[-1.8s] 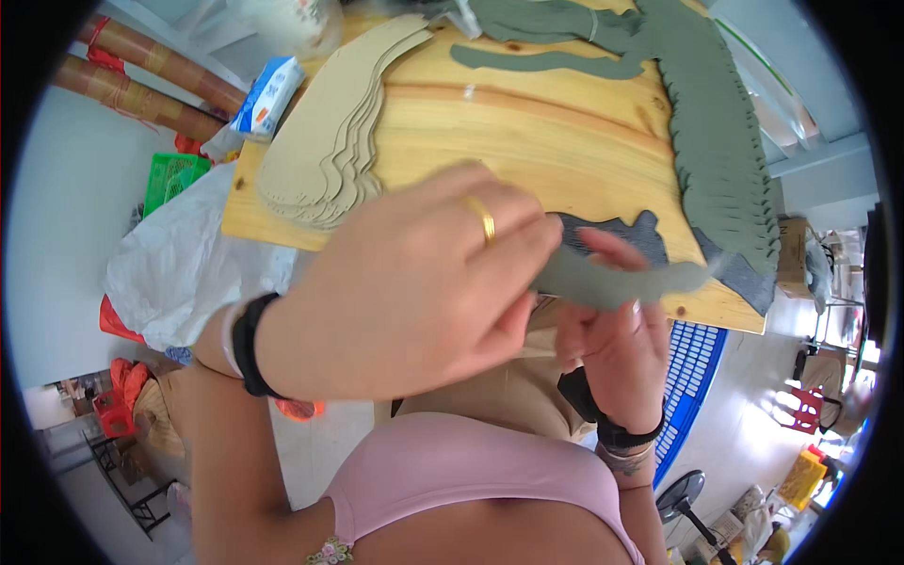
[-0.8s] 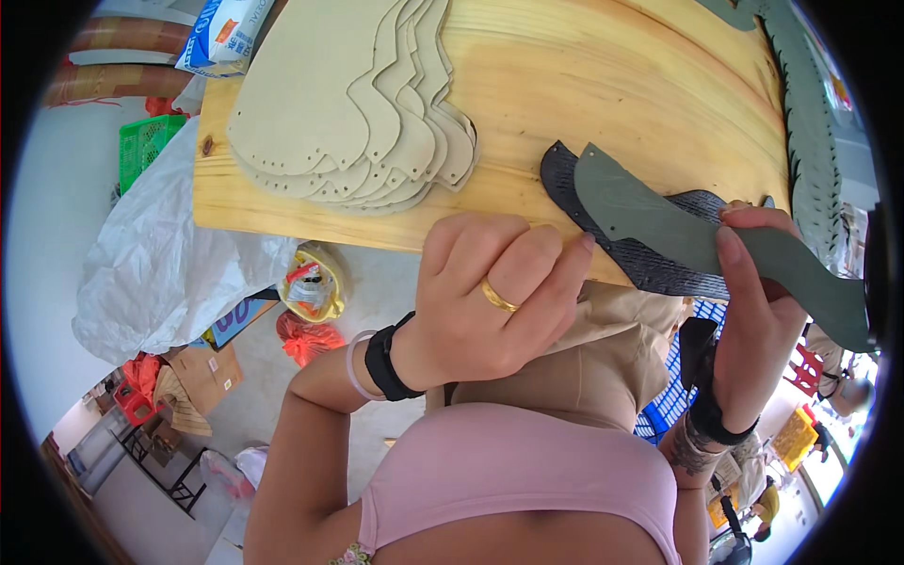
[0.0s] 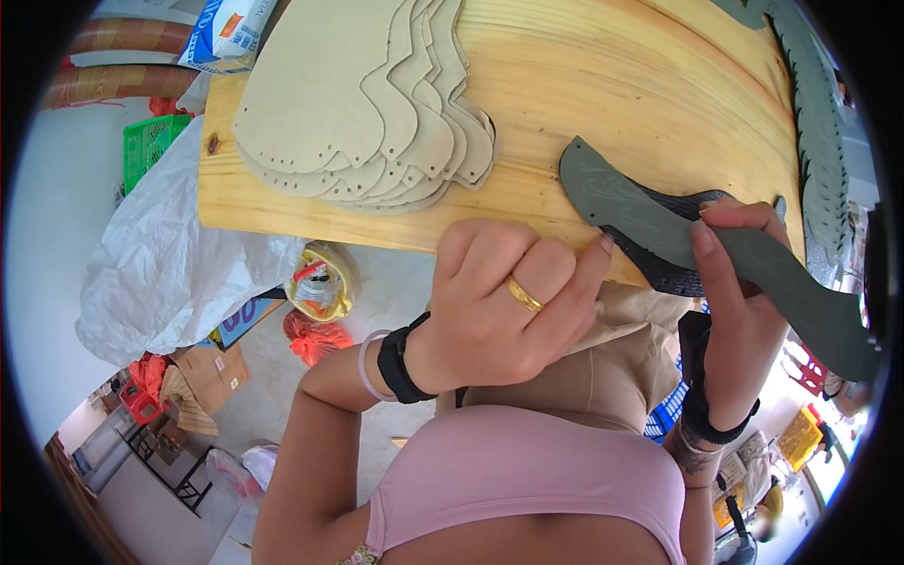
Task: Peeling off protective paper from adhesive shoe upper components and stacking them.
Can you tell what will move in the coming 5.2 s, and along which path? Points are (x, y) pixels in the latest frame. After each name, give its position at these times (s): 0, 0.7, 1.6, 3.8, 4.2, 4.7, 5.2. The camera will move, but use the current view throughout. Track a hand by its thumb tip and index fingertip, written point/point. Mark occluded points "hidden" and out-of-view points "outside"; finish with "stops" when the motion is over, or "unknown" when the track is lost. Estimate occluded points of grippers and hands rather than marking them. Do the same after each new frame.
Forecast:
wavy green strip: (713, 246) (707, 231) (709, 227) (710, 211) stops
left hand: (563, 279)/(605, 248) (559, 281)/(603, 249) (564, 272)/(595, 245) (544, 285)/(592, 245) (575, 290)/(571, 193) (577, 279)/(567, 198) (535, 270)/(564, 203)
right hand: (699, 229)/(710, 214) (699, 218)/(706, 210) (695, 217)/(701, 207) (696, 204)/(698, 189) (689, 210)/(693, 198) (690, 214)/(696, 202) (688, 206)/(696, 195)

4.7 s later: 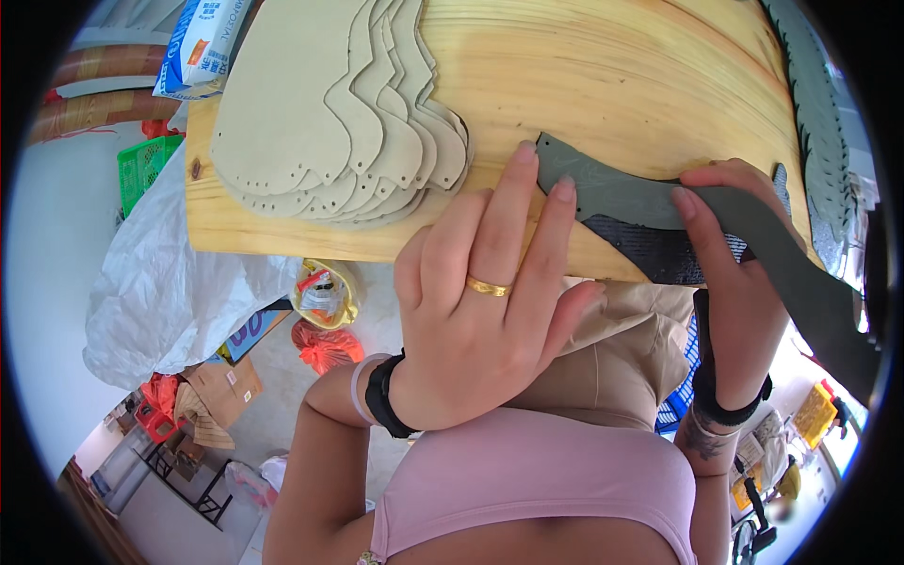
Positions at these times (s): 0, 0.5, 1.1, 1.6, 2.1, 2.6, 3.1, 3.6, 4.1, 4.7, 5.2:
wavy green strip: (699, 205) (702, 201) (708, 200) (709, 199) (706, 195) (705, 193) (699, 192) (688, 196) (684, 195) (683, 196) (682, 188)
left hand: (570, 279)/(552, 195) (525, 272)/(549, 201) (626, 302)/(651, 257) (620, 303)/(649, 257) (627, 304)/(643, 260) (627, 312)/(631, 261) (621, 312)/(628, 259) (609, 308)/(626, 257) (611, 323)/(621, 258) (583, 315)/(618, 262) (593, 322)/(617, 250)
right hand: (686, 202)/(692, 189) (684, 193)/(692, 181) (690, 193)/(700, 181) (691, 193)/(699, 180) (731, 197)/(749, 164) (769, 198)/(779, 191) (755, 194)/(766, 190) (792, 202)/(801, 183) (780, 200)/(789, 187) (789, 195)/(786, 178) (780, 194)/(783, 178)

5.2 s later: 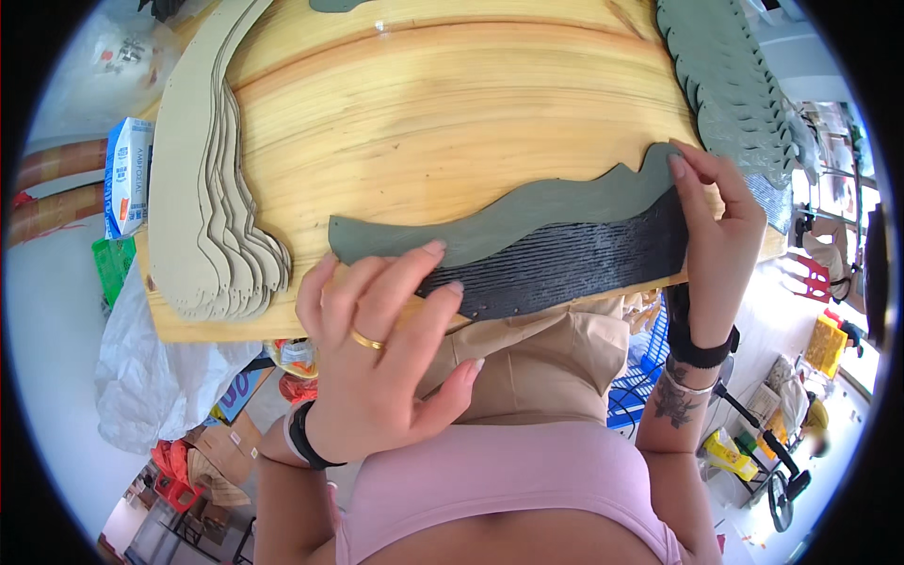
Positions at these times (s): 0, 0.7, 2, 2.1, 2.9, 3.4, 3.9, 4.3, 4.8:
wavy green strip: (523, 209) (510, 215) (510, 227) (509, 230) (682, 195) (711, 159) (735, 168) (743, 174) (744, 168)
black ribbed shoe upper piece: (544, 261) (478, 267) (509, 264) (509, 265) (684, 251) (720, 198) (747, 207) stops
left hand: (445, 356)/(443, 294) (596, 335)/(612, 293) (573, 345)/(607, 292) (570, 345)/(606, 293) (686, 483)/(703, 501) (732, 345)/(771, 288) (707, 243)/(733, 185) (711, 238)/(725, 183) (554, 267)/(559, 212)
right hand: (675, 167)/(677, 147) (670, 223)/(677, 215) (694, 213)/(694, 198) (687, 217)/(684, 202) (795, 241)/(787, 236) (794, 175)/(784, 175) (789, 169)/(785, 162) (779, 213)/(775, 189) (775, 207)/(775, 181)

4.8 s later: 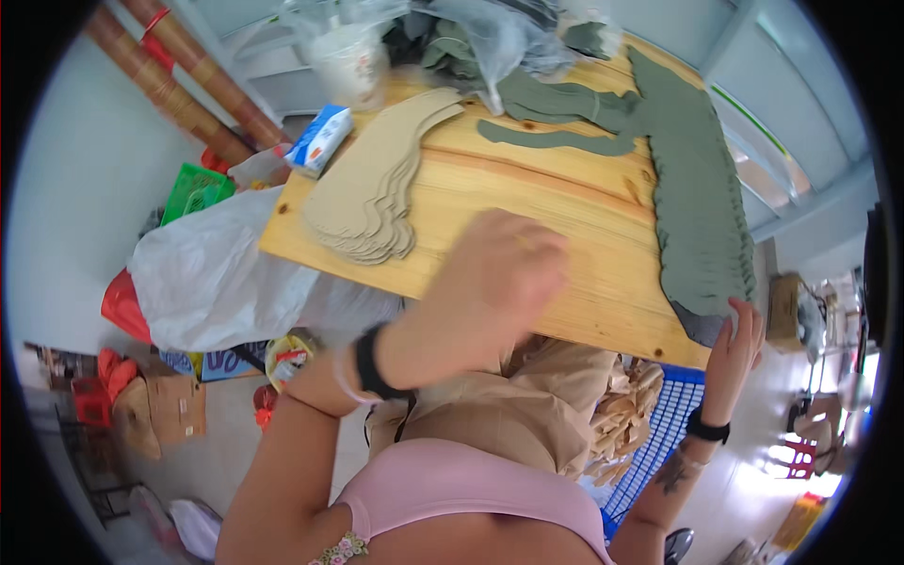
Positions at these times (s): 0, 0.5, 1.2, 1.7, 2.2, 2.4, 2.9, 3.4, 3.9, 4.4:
wavy green strip: (702, 298) (691, 289) (687, 235) (687, 216) (698, 210) (691, 206) (721, 208) stops
black ribbed shoe upper piece: (699, 326) (689, 323) (699, 267) (707, 250) (705, 238) (692, 231) (726, 234) stops
fanned stack of green shoe uppers: (692, 177) (694, 168) (682, 134) (676, 122) (685, 119) (678, 125) (685, 136) stops
beige shoe upper piece: (360, 177) (360, 177) (360, 177) (360, 177) (371, 172) (368, 167) (543, 258) (558, 264) (554, 270) (535, 288)
left hand: (549, 282)/(556, 251) (544, 306)/(549, 277) (560, 351)/(572, 321) (359, 248)/(356, 195) (352, 246)/(358, 192) (339, 242)/(344, 204) (587, 336)/(616, 311) (619, 347)/(631, 322) (577, 372)/(610, 337) (582, 373)/(611, 335)
right hand: (725, 325)/(727, 306) (709, 316)/(705, 276) (699, 250)/(684, 200) (703, 229)/(687, 178) (711, 213)/(698, 180) (700, 221)/(695, 188) (583, 377)/(592, 317) (737, 308)/(740, 290) (699, 228)/(701, 202) (688, 222)/(692, 198)

